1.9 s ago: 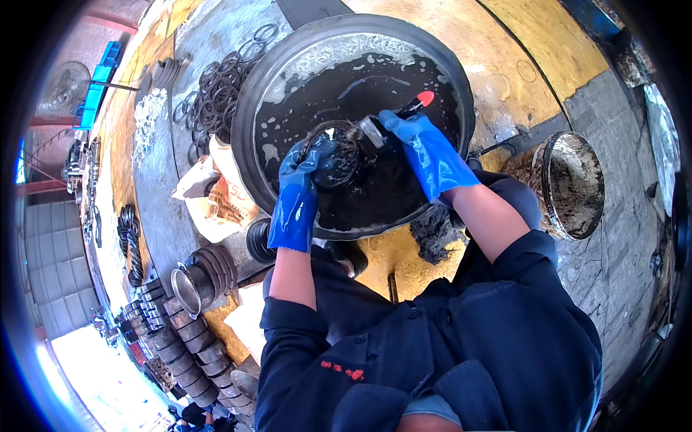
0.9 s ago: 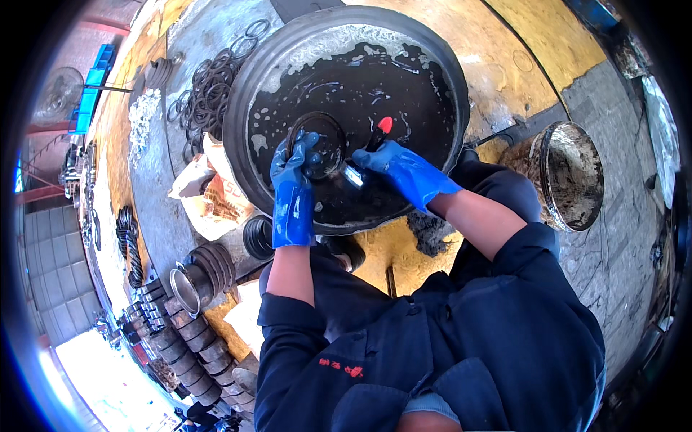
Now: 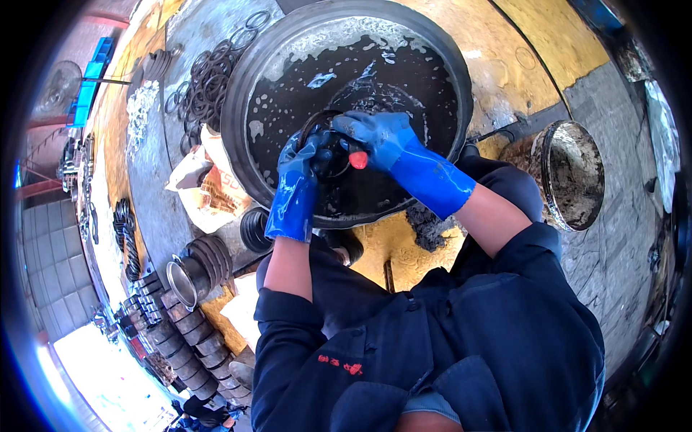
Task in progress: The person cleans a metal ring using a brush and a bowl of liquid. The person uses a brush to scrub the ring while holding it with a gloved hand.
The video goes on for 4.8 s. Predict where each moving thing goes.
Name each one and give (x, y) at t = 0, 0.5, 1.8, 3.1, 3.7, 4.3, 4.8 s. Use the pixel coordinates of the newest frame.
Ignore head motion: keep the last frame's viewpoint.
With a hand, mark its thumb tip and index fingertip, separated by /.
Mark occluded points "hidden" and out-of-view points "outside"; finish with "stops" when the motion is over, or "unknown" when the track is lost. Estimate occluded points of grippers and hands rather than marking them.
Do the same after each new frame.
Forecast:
paintbrush with red-tipped black handle: (348, 145) (362, 145) (355, 130) (393, 96) (399, 82) (409, 80) (392, 90)
dark metal ring: (325, 145) (336, 139) (329, 144) (309, 124) (357, 140) (216, 72) hidden
left hand: (316, 137)/(316, 127) (321, 137)/(322, 126) (300, 136)/(308, 129) (339, 151)/(334, 142) (382, 177)/(383, 169) (279, 98)/(269, 84) (354, 155)/(339, 136)
right hand: (352, 140)/(340, 122) (351, 146)/(347, 152) (358, 130)/(353, 116) (379, 97)/(380, 93) (387, 78)/(385, 76) (401, 74)/(396, 75) (381, 87)/(378, 86)

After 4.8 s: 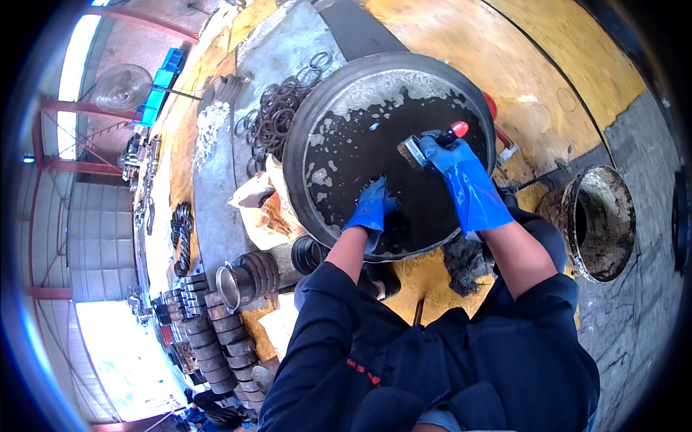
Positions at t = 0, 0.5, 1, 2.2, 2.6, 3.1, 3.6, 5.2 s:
paintbrush with red-tipped black handle: (431, 143) (429, 139) (432, 137) (415, 147) (423, 150) (428, 162) (393, 219) (392, 164)
left hand: (401, 199)/(390, 180) (400, 209)/(397, 191) (414, 212)/(417, 202) (369, 194)/(369, 186) (367, 190)/(369, 181) (366, 185)/(375, 182) (376, 191)/(383, 181) (353, 179)/(359, 176)
right hand: (421, 139)/(420, 138) (420, 139)/(419, 138) (421, 135)/(422, 139) (406, 143)/(403, 144) (419, 142)/(412, 152) (413, 164)/(416, 164) (395, 219)/(377, 214) (391, 171)/(389, 159)

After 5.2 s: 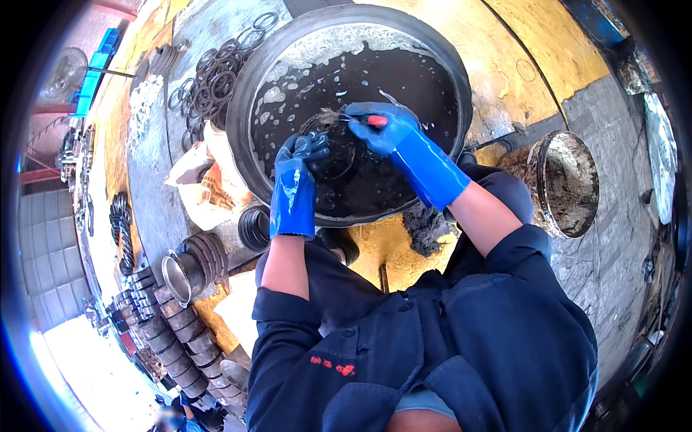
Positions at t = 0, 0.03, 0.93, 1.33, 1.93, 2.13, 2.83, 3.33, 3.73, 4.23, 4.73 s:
paintbrush with red-tipped black handle: (353, 119) (357, 119) (347, 133) (366, 144) (372, 137) (372, 135) (360, 124) (375, 119) (371, 141) (353, 121) (362, 151)
dark metal ring: (327, 148) (328, 147) (328, 151) (324, 141) (324, 129) (329, 131) (326, 157) (326, 145) (311, 147) (324, 149) (317, 143)
left hand: (304, 138)/(309, 134) (304, 138)/(310, 134) (309, 139)/(313, 137) (306, 135)/(310, 131) (286, 131)/(303, 122) (316, 142)/(299, 127) (316, 144)/(319, 138) (308, 139)/(311, 132) (294, 141)/(297, 134) (308, 140)/(311, 133) (305, 138)/(305, 129)
right hand: (352, 126)/(349, 113) (356, 124)/(354, 114) (345, 137)/(340, 123) (355, 145)/(359, 145) (360, 139)/(361, 139) (362, 144)/(365, 135) (354, 133)/(346, 123) (363, 126)/(366, 125) (364, 141)/(369, 141) (350, 128)/(348, 115) (354, 153)/(356, 156)

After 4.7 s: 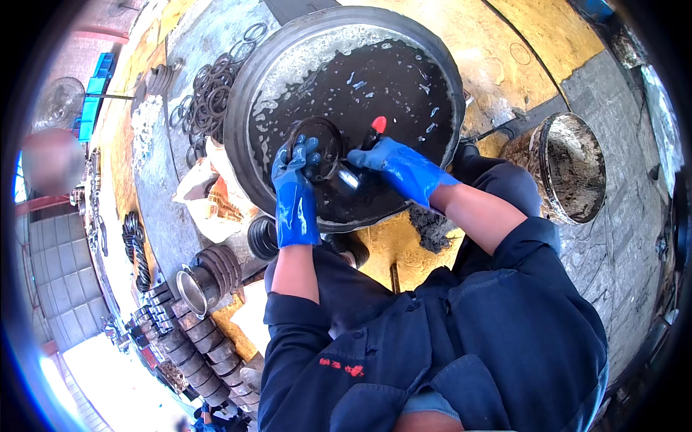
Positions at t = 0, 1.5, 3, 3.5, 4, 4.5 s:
paintbrush with red-tipped black handle: (360, 153) (358, 139) (366, 151) (375, 116) (352, 152) (352, 139)
dark metal ring: (316, 149) (307, 149) (312, 142) (345, 148) (333, 152) (331, 162)
left hand: (303, 145)/(303, 136) (291, 145)/(293, 139) (293, 144)/(295, 136) (339, 154)/(342, 136) (323, 157)/(327, 154) (340, 164)/(343, 155)
right hand: (352, 155)/(356, 159) (348, 147)/(352, 150) (353, 153)/(357, 156) (364, 123)/(366, 122) (347, 166)/(345, 161) (342, 147)/(339, 145)

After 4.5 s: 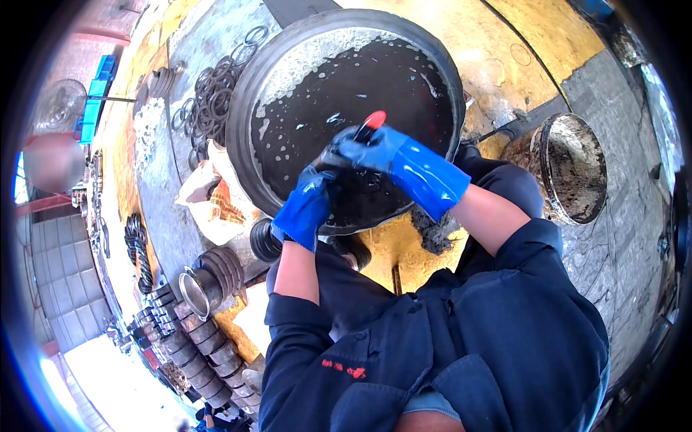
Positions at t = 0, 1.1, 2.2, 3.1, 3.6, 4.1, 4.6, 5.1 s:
paintbrush with red-tipped black handle: (350, 143) (366, 150) (366, 147) (369, 150) (361, 130) (366, 139) (363, 130) (359, 118)
dark metal ring: (330, 165) (323, 153) (337, 140) (334, 149) (323, 147) (335, 135) (325, 141) (336, 156)
left hand: (339, 167)/(342, 159) (324, 158)/(329, 157) (325, 154)/(323, 151) (322, 154)/(309, 134) (316, 160)/(312, 157) (323, 154)/(324, 151) (316, 155)/(314, 152) (322, 161)/(316, 150)
right hand: (341, 150)/(338, 149) (354, 155)/(355, 161) (357, 149)/(356, 158) (371, 158)/(366, 144) (361, 139)/(362, 128) (354, 140)/(354, 139) (362, 133)/(367, 131) (346, 113)/(345, 119)

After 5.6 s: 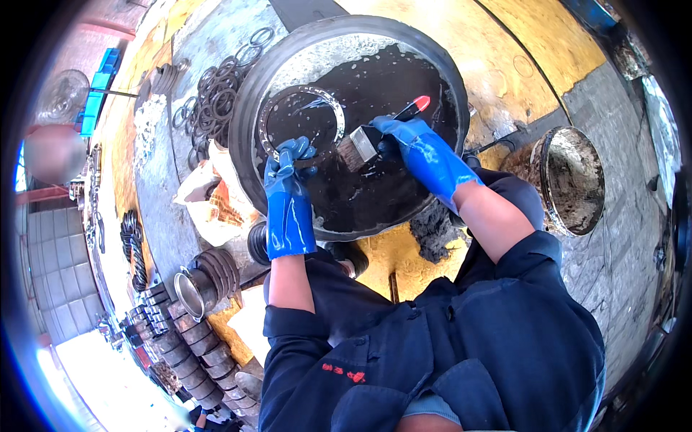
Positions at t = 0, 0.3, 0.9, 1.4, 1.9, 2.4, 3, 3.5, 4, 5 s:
paintbrush with red-tipped black handle: (382, 129) (395, 115) (407, 100) (412, 95) (419, 95) (414, 96) (407, 92) (396, 109) (381, 119) (359, 126)
dark metal ring: (302, 124) (303, 127) (323, 135) (206, 85) (219, 94) hidden hidden hidden hidden hidden
dark metal ring: hidden hidden hidden hidden hidden hidden hidden (360, 167) (326, 159) (335, 157)
left hand: (288, 149)/(294, 141) (287, 149)/(292, 142) (310, 153)/(316, 149) (214, 134)/(224, 128) (376, 159)/(358, 139) (387, 176)/(384, 159) (373, 182)/(372, 158) (365, 178)/(360, 169) (318, 171)/(317, 170) (320, 171)/(327, 165)
right hand: (382, 121)/(377, 125) (384, 110)/(382, 112) (396, 98)/(394, 102) (410, 90)/(401, 91) (412, 91)/(404, 90) (407, 88)/(399, 94) (392, 89)/(391, 92) (389, 104)/(384, 110) (373, 117)/(368, 120) (344, 135)/(337, 128)

